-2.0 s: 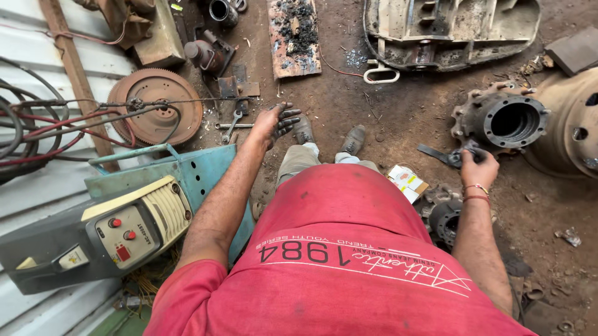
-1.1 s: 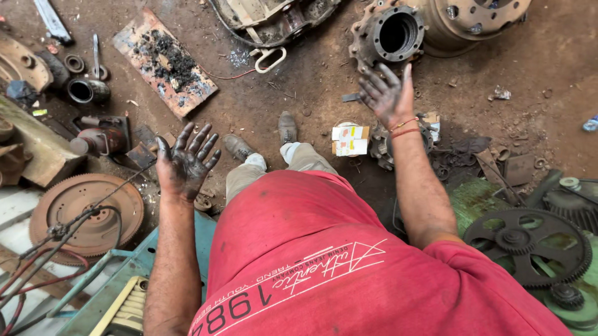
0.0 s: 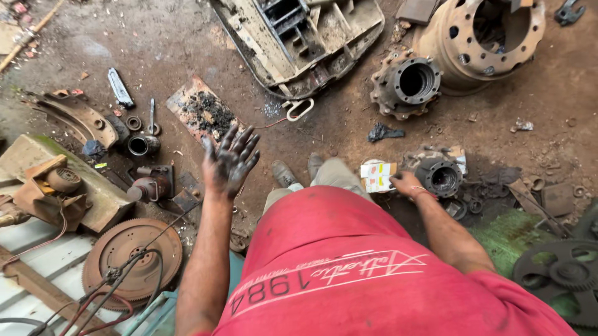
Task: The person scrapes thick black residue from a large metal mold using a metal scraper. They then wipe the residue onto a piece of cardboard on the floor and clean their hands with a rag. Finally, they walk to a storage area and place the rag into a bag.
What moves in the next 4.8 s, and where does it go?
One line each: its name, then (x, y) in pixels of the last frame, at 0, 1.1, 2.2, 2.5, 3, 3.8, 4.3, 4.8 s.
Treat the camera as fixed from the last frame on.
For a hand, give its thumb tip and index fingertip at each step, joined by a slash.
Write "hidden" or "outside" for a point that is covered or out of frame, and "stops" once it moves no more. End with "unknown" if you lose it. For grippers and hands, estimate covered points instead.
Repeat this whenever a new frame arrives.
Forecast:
left hand: (206, 137)/(239, 124) (296, 16)/(294, 25) outside outside outside outside outside outside
right hand: (383, 175)/(386, 176) (491, 27)/(489, 29) outside outside outside outside outside outside

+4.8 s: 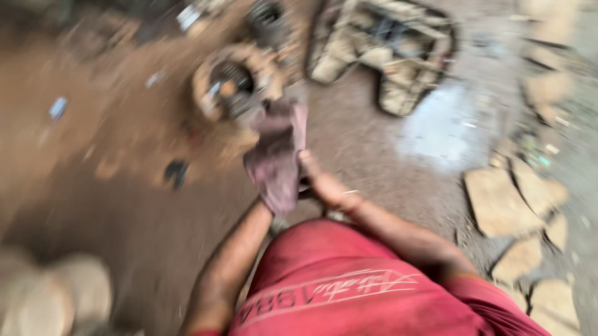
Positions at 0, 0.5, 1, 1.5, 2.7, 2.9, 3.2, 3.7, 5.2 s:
dirty purple-pink rag: (278, 157) (308, 135) (292, 139) (316, 138) (320, 135) (295, 145) (300, 142) (316, 142) (306, 160)
left hand: (292, 140)/(288, 112) (321, 137)/(327, 134) (314, 129)/(330, 129) (309, 127)/(315, 130) (322, 127)/(328, 120) (316, 149)/(315, 128) (299, 136)/(301, 130) (328, 149)/(336, 146) (300, 130)/(294, 102)
right hand: (305, 153)/(288, 162) (326, 146)/(321, 139) (307, 182)/(300, 158) (321, 167)/(318, 149) (324, 158)/(314, 144) (325, 183)/(308, 143) (321, 141)/(311, 132) (341, 154)/(341, 130) (328, 170)/(319, 153)

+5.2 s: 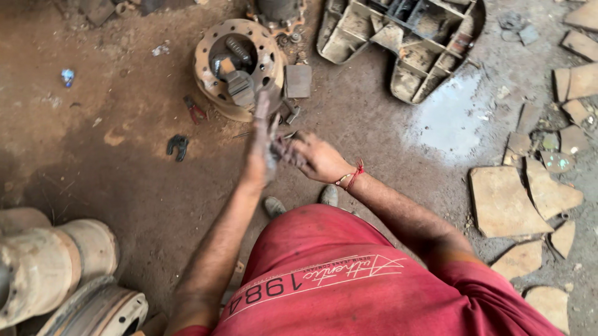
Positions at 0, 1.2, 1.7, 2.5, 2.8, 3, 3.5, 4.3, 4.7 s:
dirty purple-pink rag: (283, 149) (277, 142) (254, 153) (243, 187) (265, 164) (282, 160) (316, 137) (283, 82) (246, 74)
left hand: (256, 123)/(260, 91) (258, 132)/(277, 127) (250, 136)/(252, 124) (226, 175)/(242, 164) (257, 158)/(238, 145) (264, 148)/(270, 131) (215, 163)/(228, 152) (194, 160)/(202, 159) (201, 189)/(208, 187)
right hand: (301, 163)/(292, 144) (292, 149)/(290, 129) (297, 172)/(286, 156) (328, 174)/(320, 167) (293, 184)/(289, 158) (282, 181)/(284, 147) (305, 144)/(314, 135) (270, 76)/(278, 75) (236, 60)/(245, 62)

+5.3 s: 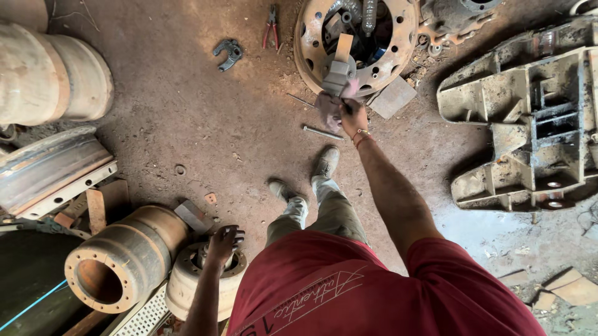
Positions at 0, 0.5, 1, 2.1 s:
left hand: (234, 229)/(237, 228) (234, 218)/(235, 216) (165, 169)/(191, 159) outside
right hand: (342, 107)/(342, 104) (356, 130)/(354, 133) (308, 153)/(310, 154) outside

